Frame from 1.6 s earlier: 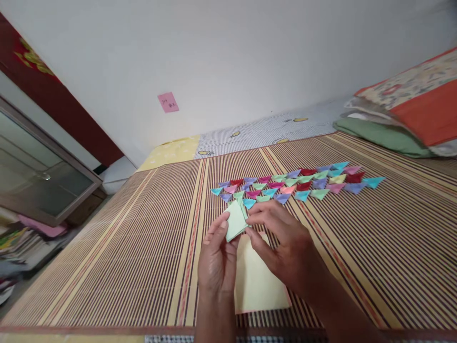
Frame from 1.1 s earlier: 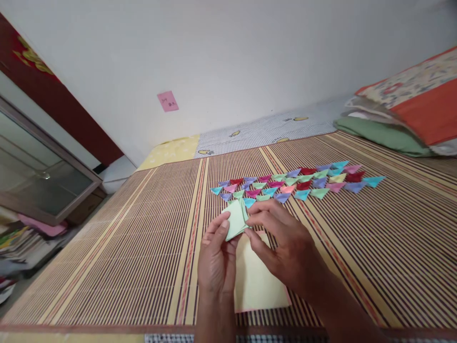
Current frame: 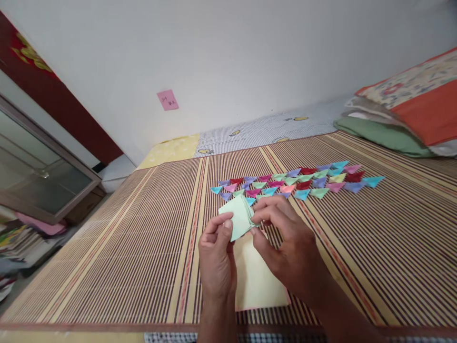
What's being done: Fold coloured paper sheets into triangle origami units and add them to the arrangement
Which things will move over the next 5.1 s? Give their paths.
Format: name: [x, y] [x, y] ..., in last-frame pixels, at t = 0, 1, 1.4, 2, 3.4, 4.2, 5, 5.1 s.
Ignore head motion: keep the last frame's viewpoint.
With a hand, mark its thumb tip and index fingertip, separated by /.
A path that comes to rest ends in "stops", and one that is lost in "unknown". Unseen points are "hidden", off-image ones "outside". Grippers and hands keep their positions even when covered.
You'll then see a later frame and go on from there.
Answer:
light green folded paper: [238, 216] [228, 226] [227, 225] [221, 220] [226, 223] [223, 225] [226, 225] [225, 228]
left hand: [233, 220]/[229, 216] [233, 220]/[224, 205] [240, 224]/[227, 206] [236, 222]/[230, 214] [226, 220]/[220, 220] [226, 220]/[220, 220] [226, 219]/[224, 220] [222, 219]/[220, 221]
right hand: [258, 225]/[256, 228] [253, 229]/[248, 232] [254, 226]/[247, 226] [249, 228]/[245, 234] [249, 223]/[252, 238] [248, 223]/[251, 236] [244, 222]/[246, 233] [242, 224]/[246, 237]

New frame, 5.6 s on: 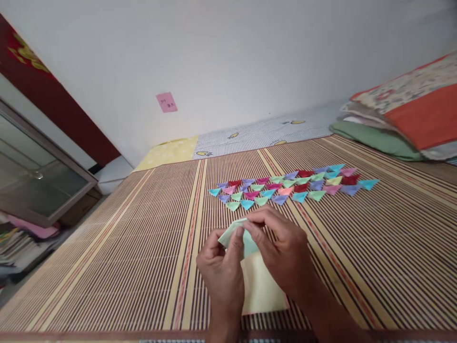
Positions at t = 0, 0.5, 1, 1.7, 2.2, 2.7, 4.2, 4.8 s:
light green folded paper: [241, 238] [249, 240] [251, 242] [255, 243] [262, 229] [255, 232] [257, 243] [244, 233]
left hand: [242, 229]/[238, 240] [237, 227]/[245, 245] [236, 229]/[240, 246] [234, 225]/[238, 249] [257, 231]/[261, 251] [244, 231]/[249, 252] [250, 233]/[249, 231] [227, 220]/[243, 220]
right hand: [249, 223]/[245, 230] [250, 214]/[253, 228] [248, 221]/[247, 231] [250, 220]/[253, 233] [261, 208]/[263, 219] [254, 210]/[255, 224] [253, 220]/[265, 235] [257, 215]/[248, 220]

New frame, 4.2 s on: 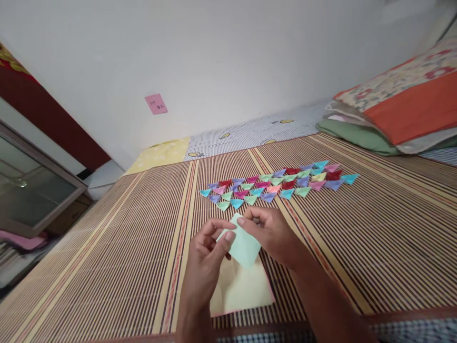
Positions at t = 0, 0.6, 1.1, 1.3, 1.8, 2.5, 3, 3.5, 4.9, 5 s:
light green folded paper: [241, 241] [228, 232] [227, 235] [227, 237] [225, 237] [227, 240] [230, 243] [229, 245] [233, 250] [233, 250]
left hand: [234, 231]/[234, 229] [211, 220]/[228, 219] [209, 218]/[225, 217] [215, 222]/[228, 223] [210, 223]/[224, 223] [227, 229]/[229, 232] [228, 229]/[236, 232] [231, 231]/[237, 236] [237, 239]/[234, 251] [237, 238]/[235, 250]
right hand: [238, 218]/[250, 232] [240, 213]/[233, 219] [233, 238]/[231, 224] [234, 229]/[233, 230] [231, 232]/[232, 230] [234, 222]/[238, 233] [234, 220]/[235, 227] [234, 223]/[235, 228] [236, 227]/[241, 232] [236, 226]/[242, 232]

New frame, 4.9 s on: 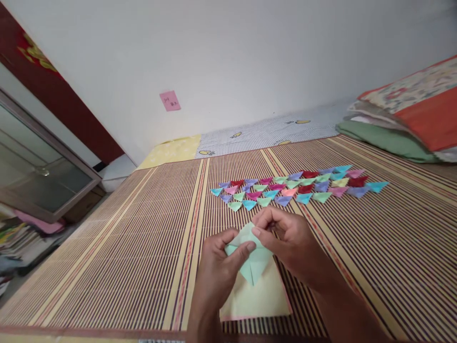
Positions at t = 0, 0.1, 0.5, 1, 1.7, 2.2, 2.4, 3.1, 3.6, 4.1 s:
light green folded paper: [251, 253] [251, 253] [251, 255] [248, 252] [248, 249] [257, 241] [254, 241] [257, 243] [256, 244] [261, 242]
left hand: [255, 242]/[251, 254] [255, 241]/[251, 253] [257, 247]/[254, 255] [252, 239]/[251, 250] [253, 241]/[242, 253] [245, 236]/[241, 242] [249, 237]/[246, 238] [253, 235]/[242, 244] [245, 230]/[236, 242] [246, 237]/[235, 236]
right hand: [254, 229]/[260, 236] [255, 229]/[261, 235] [255, 232]/[261, 236] [249, 230]/[257, 243] [253, 231]/[258, 243] [262, 222]/[270, 236] [261, 222]/[268, 236] [260, 223]/[271, 234] [260, 223]/[273, 234] [265, 220]/[276, 230]

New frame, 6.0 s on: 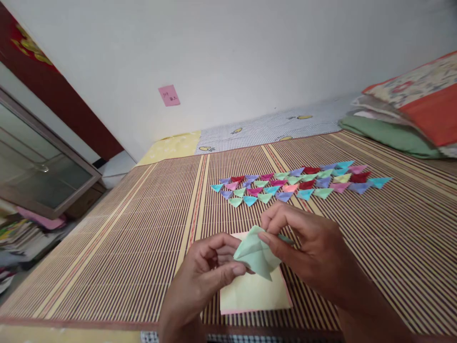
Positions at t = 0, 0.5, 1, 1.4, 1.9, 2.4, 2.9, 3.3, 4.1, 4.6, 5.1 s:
light green folded paper: [259, 252] [260, 254] [254, 258] [256, 257] [257, 258] [257, 259] [257, 258] [252, 248] [241, 241] [241, 240] [250, 238]
left hand: [249, 262]/[251, 254] [254, 249]/[252, 248] [258, 241]/[254, 252] [256, 238]/[254, 251] [254, 237]/[255, 243] [256, 238]/[252, 245] [258, 243]/[254, 246] [247, 231]/[244, 239] [234, 226]/[232, 233] [235, 226]/[235, 234] [245, 227]/[245, 235]
right hand: [261, 232]/[277, 248] [259, 234]/[274, 246] [251, 234]/[263, 245] [253, 234]/[264, 244] [254, 234]/[262, 242] [256, 235]/[264, 243] [254, 234]/[264, 243] [250, 231]/[254, 229] [251, 227]/[251, 244] [261, 223]/[268, 243] [251, 232]/[259, 241]

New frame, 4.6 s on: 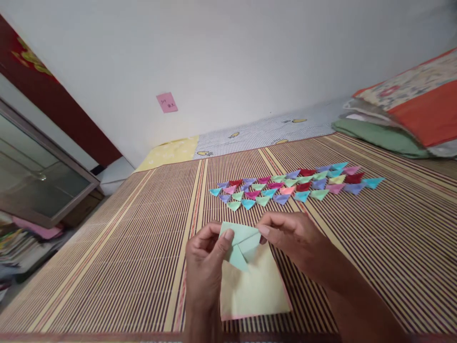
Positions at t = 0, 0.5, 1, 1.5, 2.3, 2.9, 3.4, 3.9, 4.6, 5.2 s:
light green folded paper: [239, 244] [248, 242] [243, 239] [238, 239] [264, 252] [234, 219] [228, 219] [251, 219] [252, 228] [253, 227]
left hand: [232, 231]/[233, 238] [242, 231]/[242, 239] [235, 228]/[235, 235] [231, 227]/[229, 232] [257, 243]/[250, 254] [224, 222]/[224, 231] [221, 225]/[215, 230] [252, 230]/[246, 235] [234, 226]/[237, 234] [240, 232]/[241, 232]
right hand: [257, 226]/[265, 246] [248, 235]/[256, 244] [247, 233]/[253, 243] [260, 221]/[262, 234] [254, 237]/[266, 246] [232, 240]/[235, 242] [236, 238]/[244, 246] [247, 220]/[244, 218] [248, 230]/[243, 228] [249, 230]/[246, 229]

